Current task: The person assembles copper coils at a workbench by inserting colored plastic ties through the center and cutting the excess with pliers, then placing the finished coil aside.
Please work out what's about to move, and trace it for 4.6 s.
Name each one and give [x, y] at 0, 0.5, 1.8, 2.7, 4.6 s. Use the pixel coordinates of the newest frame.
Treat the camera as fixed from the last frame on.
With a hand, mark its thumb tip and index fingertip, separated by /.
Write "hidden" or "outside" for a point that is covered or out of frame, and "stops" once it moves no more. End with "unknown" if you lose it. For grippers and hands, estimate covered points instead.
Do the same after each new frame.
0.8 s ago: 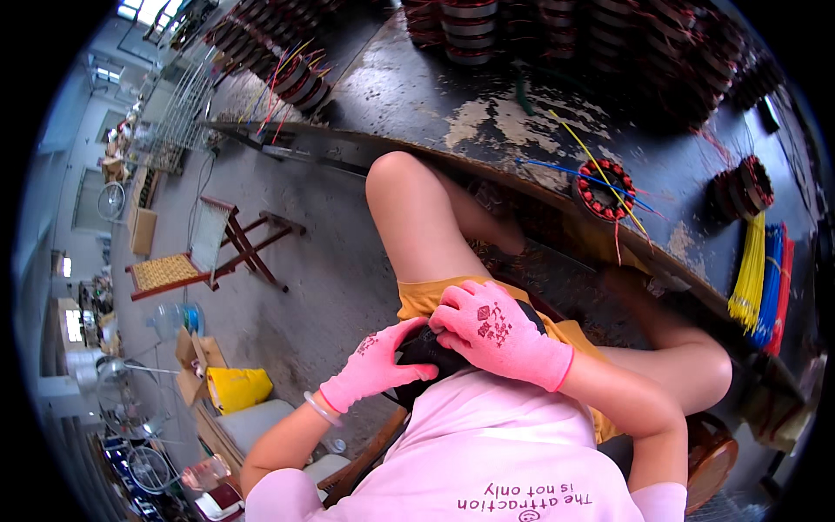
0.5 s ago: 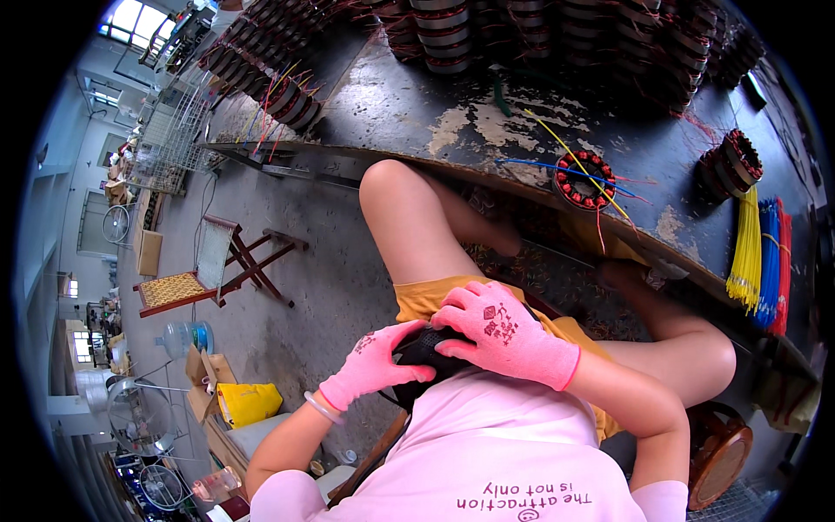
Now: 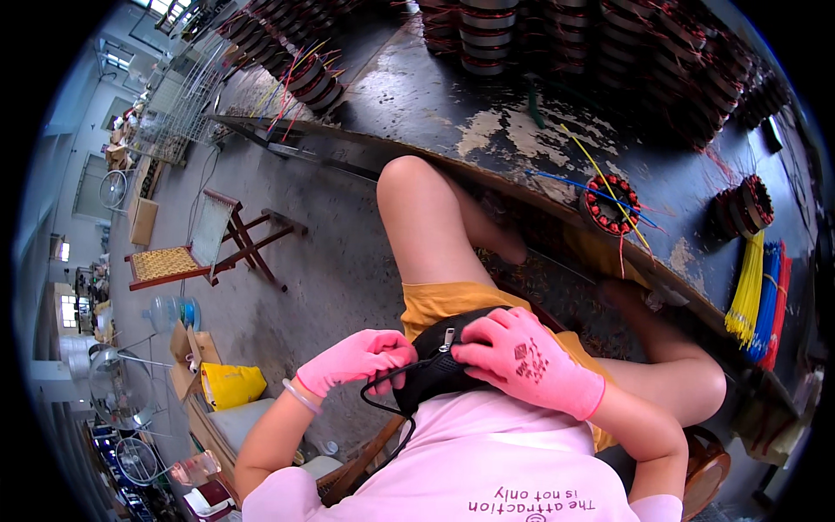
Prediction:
left hand: [408, 363]/[410, 364] [417, 377]/[417, 366] [392, 389]/[388, 382] [416, 370]/[413, 366] [396, 383]/[403, 394]
right hand: [474, 372]/[460, 356] [440, 359]/[439, 339] [476, 371]/[469, 342] [467, 404]/[464, 388] [545, 372]/[538, 353]

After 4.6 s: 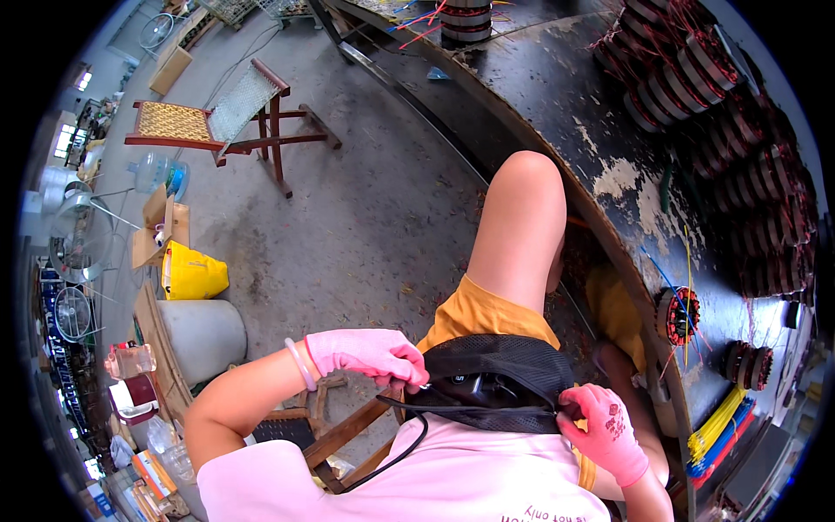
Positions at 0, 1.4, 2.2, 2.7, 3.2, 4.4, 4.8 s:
left hand: [417, 382]/[415, 392] [433, 383]/[436, 387] [428, 393]/[431, 392] [426, 391]/[422, 392] [427, 378]/[418, 388] [652, 322]/[667, 320] [667, 294]/[697, 284]
right hand: [559, 422]/[563, 405] [556, 425]/[556, 399] [545, 426]/[558, 398] [552, 426]/[560, 406] [521, 387]/[512, 377] [666, 412]/[670, 399] [687, 482]/[688, 485]

